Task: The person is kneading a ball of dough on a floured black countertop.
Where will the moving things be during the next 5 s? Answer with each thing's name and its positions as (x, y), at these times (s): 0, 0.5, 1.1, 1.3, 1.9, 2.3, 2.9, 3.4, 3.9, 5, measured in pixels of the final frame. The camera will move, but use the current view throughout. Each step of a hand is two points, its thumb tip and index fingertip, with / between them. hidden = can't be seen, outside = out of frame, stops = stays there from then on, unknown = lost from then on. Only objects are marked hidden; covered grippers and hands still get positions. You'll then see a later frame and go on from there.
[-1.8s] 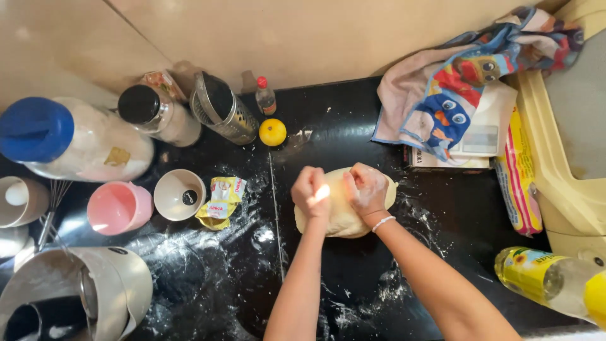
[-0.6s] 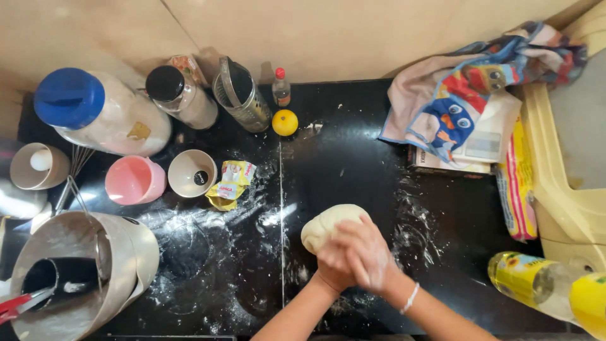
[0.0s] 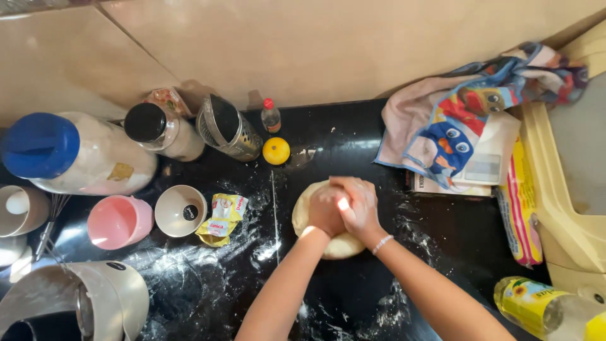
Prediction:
pale ball of dough: (329, 221) (335, 231) (344, 273) (337, 259) (341, 223) (339, 248) (335, 252) (340, 210) (342, 242) (347, 205)
left hand: (352, 201)/(346, 205) (339, 174)/(337, 183) (359, 304)/(351, 264) (359, 276)/(360, 242) (362, 164)/(361, 164) (350, 198)/(345, 205) (365, 243)/(353, 258) (369, 173)/(357, 182) (352, 177)/(350, 221) (372, 166)/(365, 175)
right hand: (338, 197)/(329, 183) (347, 202)/(359, 208) (362, 301)/(353, 273) (366, 264)/(363, 241) (356, 194)/(362, 211) (371, 202)/(367, 189) (368, 240)/(362, 222) (373, 179)/(370, 184) (374, 201)/(373, 186) (370, 185)/(372, 182)

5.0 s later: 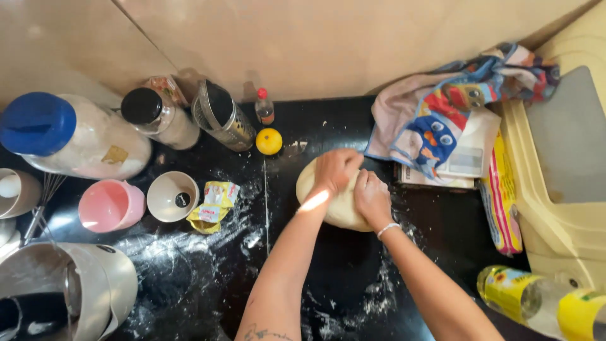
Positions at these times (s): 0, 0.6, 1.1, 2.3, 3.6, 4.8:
pale ball of dough: (338, 196) (328, 245) (321, 241) (337, 253) (343, 234) (332, 209)
left hand: (362, 156)/(355, 166) (337, 184)/(325, 192) (341, 232)/(346, 212) (362, 267)/(357, 267) (349, 193)/(342, 203) (313, 153)/(315, 168)
right hand: (361, 178)/(363, 177) (337, 199)/(326, 189) (344, 240)/(344, 218) (367, 269)/(353, 246) (362, 179)/(349, 176) (359, 191)/(361, 201)

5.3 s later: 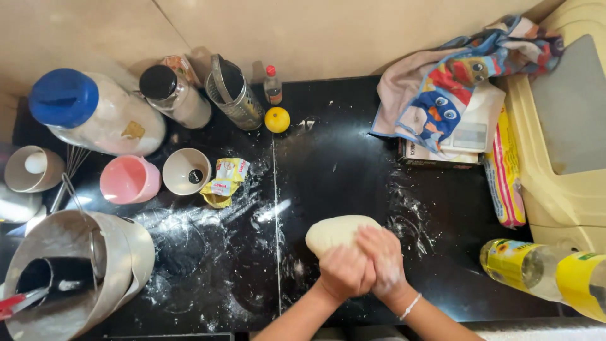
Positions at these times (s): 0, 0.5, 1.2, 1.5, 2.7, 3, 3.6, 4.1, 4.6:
pale ball of dough: (342, 238) (333, 199) (337, 204) (349, 225) (340, 193) (348, 220) (342, 199) (343, 190) (343, 226)
left hand: (369, 259)/(362, 264) (360, 193)/(348, 202) (332, 149)/(331, 159) (359, 198)/(348, 209) (313, 137)/(313, 151) (351, 196)/(348, 208) (350, 174)/(346, 190) (322, 132)/(322, 142) (353, 237)/(349, 250)
right hand: (371, 259)/(359, 239) (359, 197)/(354, 175) (372, 199)/(367, 208) (356, 167)/(352, 186) (357, 170)/(362, 181) (357, 187)/(362, 197) (361, 179)/(365, 191) (367, 177)/(371, 180) (365, 236)/(370, 242)

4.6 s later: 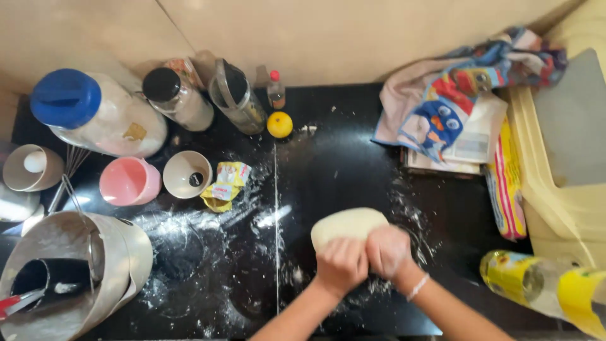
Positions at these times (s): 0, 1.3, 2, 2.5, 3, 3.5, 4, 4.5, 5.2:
pale ball of dough: (348, 234) (340, 198) (337, 198) (340, 211) (337, 196) (358, 214) (338, 201) (344, 196) (351, 189)
left hand: (360, 246)/(355, 259) (336, 203)/(307, 199) (353, 238)/(354, 214) (357, 244)/(356, 224) (357, 258)/(357, 220) (363, 266)/(362, 241) (307, 251)/(313, 241) (296, 249)/(304, 241) (312, 196)/(316, 193)
right hand: (371, 245)/(375, 251) (376, 202)/(375, 205) (324, 147)/(337, 161) (324, 203)/(338, 216) (313, 147)/(321, 147) (355, 236)/(375, 243) (310, 192)/(321, 193) (303, 215)/(314, 207) (336, 206)/(342, 208)

